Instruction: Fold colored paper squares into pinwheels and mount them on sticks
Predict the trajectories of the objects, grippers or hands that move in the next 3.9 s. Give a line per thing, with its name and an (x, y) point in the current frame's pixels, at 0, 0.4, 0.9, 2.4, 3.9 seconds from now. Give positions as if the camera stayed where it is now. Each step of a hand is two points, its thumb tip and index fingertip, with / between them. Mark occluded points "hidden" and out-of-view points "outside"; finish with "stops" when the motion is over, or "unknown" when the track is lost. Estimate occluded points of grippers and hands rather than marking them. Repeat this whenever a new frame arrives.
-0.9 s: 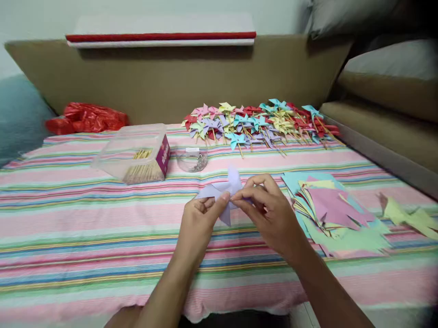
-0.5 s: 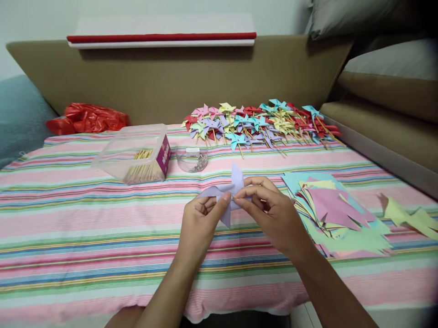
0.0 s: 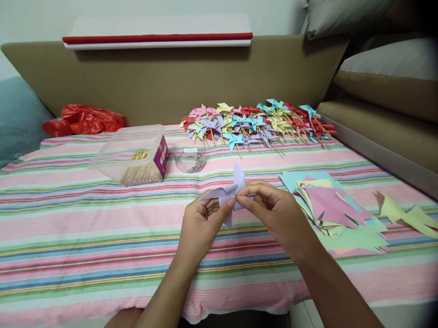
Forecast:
purple paper pinwheel: (231, 194) (233, 193) (237, 195) (235, 200) (235, 208)
left hand: (235, 199)/(233, 192) (234, 201)/(234, 196) (235, 203)/(238, 201) (225, 206)/(234, 199) (218, 210)/(234, 204)
right hand: (240, 197)/(239, 199) (240, 196)/(253, 193) (240, 198)/(237, 197) (239, 197)/(240, 200) (244, 201)/(237, 202)

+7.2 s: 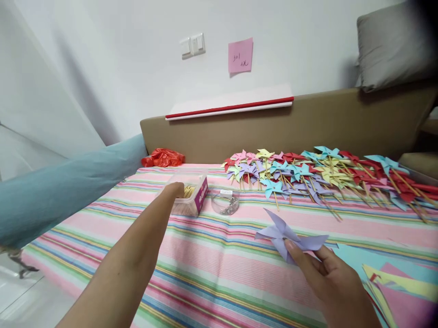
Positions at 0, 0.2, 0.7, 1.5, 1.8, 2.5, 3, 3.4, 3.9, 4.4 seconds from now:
purple paper pinwheel: (287, 238) (290, 239) (285, 240) (258, 262) (253, 268) (253, 267) (254, 267) (254, 267) (256, 269) (248, 287)
wooden stick: hidden hidden (198, 173) (242, 239) (249, 245) (253, 250) (255, 250) (255, 251) (256, 256) (247, 267)
left hand: (193, 187)/(191, 184) (192, 189)/(189, 187) (203, 184)/(205, 181) (242, 252)/(246, 254) (243, 260)/(250, 266) (246, 260)/(255, 281) (246, 260)/(249, 286) (246, 260)/(250, 283) (245, 266)/(251, 282) (232, 276)/(244, 273)
right hand: (289, 244)/(287, 240) (290, 246)/(288, 241) (282, 242)/(285, 241) (266, 261)/(258, 258) (263, 270)/(254, 265) (269, 264)/(257, 260) (268, 266)/(257, 259) (270, 268)/(259, 261) (270, 267)/(259, 263) (266, 275)/(255, 278)

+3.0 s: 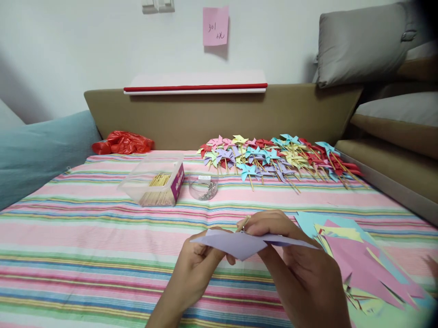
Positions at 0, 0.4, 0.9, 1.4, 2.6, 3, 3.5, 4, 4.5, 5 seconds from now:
purple paper pinwheel: (242, 244) (243, 244) (245, 246) (240, 265) (210, 191) (209, 188) (315, 175) (307, 176) (303, 174) (299, 170)
wooden stick: (240, 229) (241, 229) (242, 234) (235, 247) (214, 226) (218, 220) (336, 192) (320, 192) (314, 187) (309, 185)
left hand: (232, 240)/(237, 264) (233, 240)/(237, 261) (232, 245)/(238, 260) (220, 259)/(232, 253) (217, 218)/(217, 215) (219, 217)/(221, 213) (247, 240)/(241, 259) stops
right hand: (257, 240)/(249, 235) (260, 242)/(251, 237) (259, 241)/(251, 239) (257, 249)/(249, 255) (223, 239)/(222, 257) (220, 235)/(218, 253) (335, 202)/(335, 212) (316, 204)/(320, 202) (311, 198)/(314, 197) (310, 195)/(313, 193)

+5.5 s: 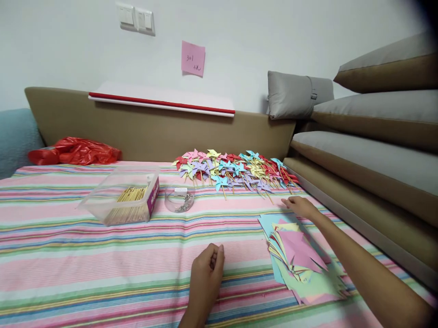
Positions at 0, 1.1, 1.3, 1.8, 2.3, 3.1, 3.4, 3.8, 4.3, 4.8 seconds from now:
pink paper square: (300, 250) (302, 252) (314, 239) (281, 218) (213, 244) (223, 240) (215, 235) (214, 234) (219, 234) (218, 234)
left hand: (223, 248)/(218, 267) (228, 251)/(225, 269) (254, 279)/(251, 298) (241, 260)/(244, 265) (210, 238)/(212, 237) (221, 243)/(222, 245) (213, 237)/(216, 236) (212, 239)/(214, 249) (219, 241)/(221, 256) (221, 242)/(220, 255)
right hand: (281, 202)/(287, 207) (307, 249)/(294, 246) (323, 238)/(307, 225) (299, 203)/(287, 195) (221, 229)/(218, 215) (235, 232)/(229, 226) (237, 237)/(231, 218) (222, 248)/(218, 250) (226, 241)/(226, 244) (225, 241)/(224, 243)

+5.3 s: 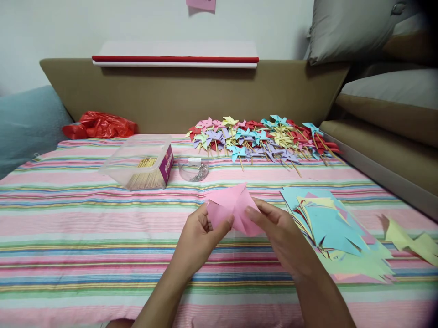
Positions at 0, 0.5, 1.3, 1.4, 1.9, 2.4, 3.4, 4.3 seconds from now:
pink paper square: (233, 209) (244, 210) (238, 205) (236, 205) (218, 199) (219, 202) (227, 204) (222, 203)
left hand: (236, 217)/(229, 219) (237, 219)/(236, 203) (238, 214)/(238, 204) (234, 209)/(233, 208) (215, 200)/(215, 208) (217, 202)/(214, 213) (226, 206)/(225, 215) (223, 204)/(214, 221)
right hand: (247, 206)/(236, 200) (245, 206)/(240, 214) (240, 202)/(233, 203) (238, 202)/(232, 203) (252, 198)/(250, 190) (231, 220)/(227, 222) (232, 209)/(236, 214) (228, 220)/(234, 214)

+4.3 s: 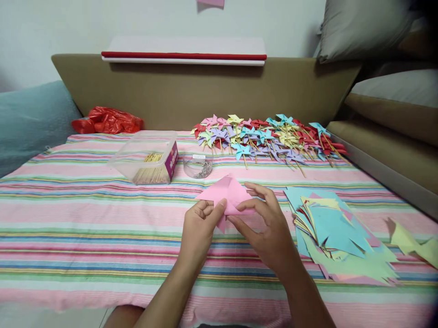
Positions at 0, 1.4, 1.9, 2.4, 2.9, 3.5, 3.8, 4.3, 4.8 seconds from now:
pink paper square: (226, 199) (236, 201) (225, 199) (226, 201) (232, 201) stops
left hand: (227, 200)/(218, 216) (235, 204)/(234, 204) (221, 196)/(220, 209) (223, 197)/(222, 212) (231, 201)/(227, 221) (234, 203)/(235, 213) (234, 203)/(236, 214) (234, 202)/(238, 211) (235, 203)/(238, 207)
right hand: (232, 215)/(238, 210) (240, 202)/(234, 198) (254, 203)/(256, 188) (238, 218)/(234, 218) (241, 208)/(241, 209) stops

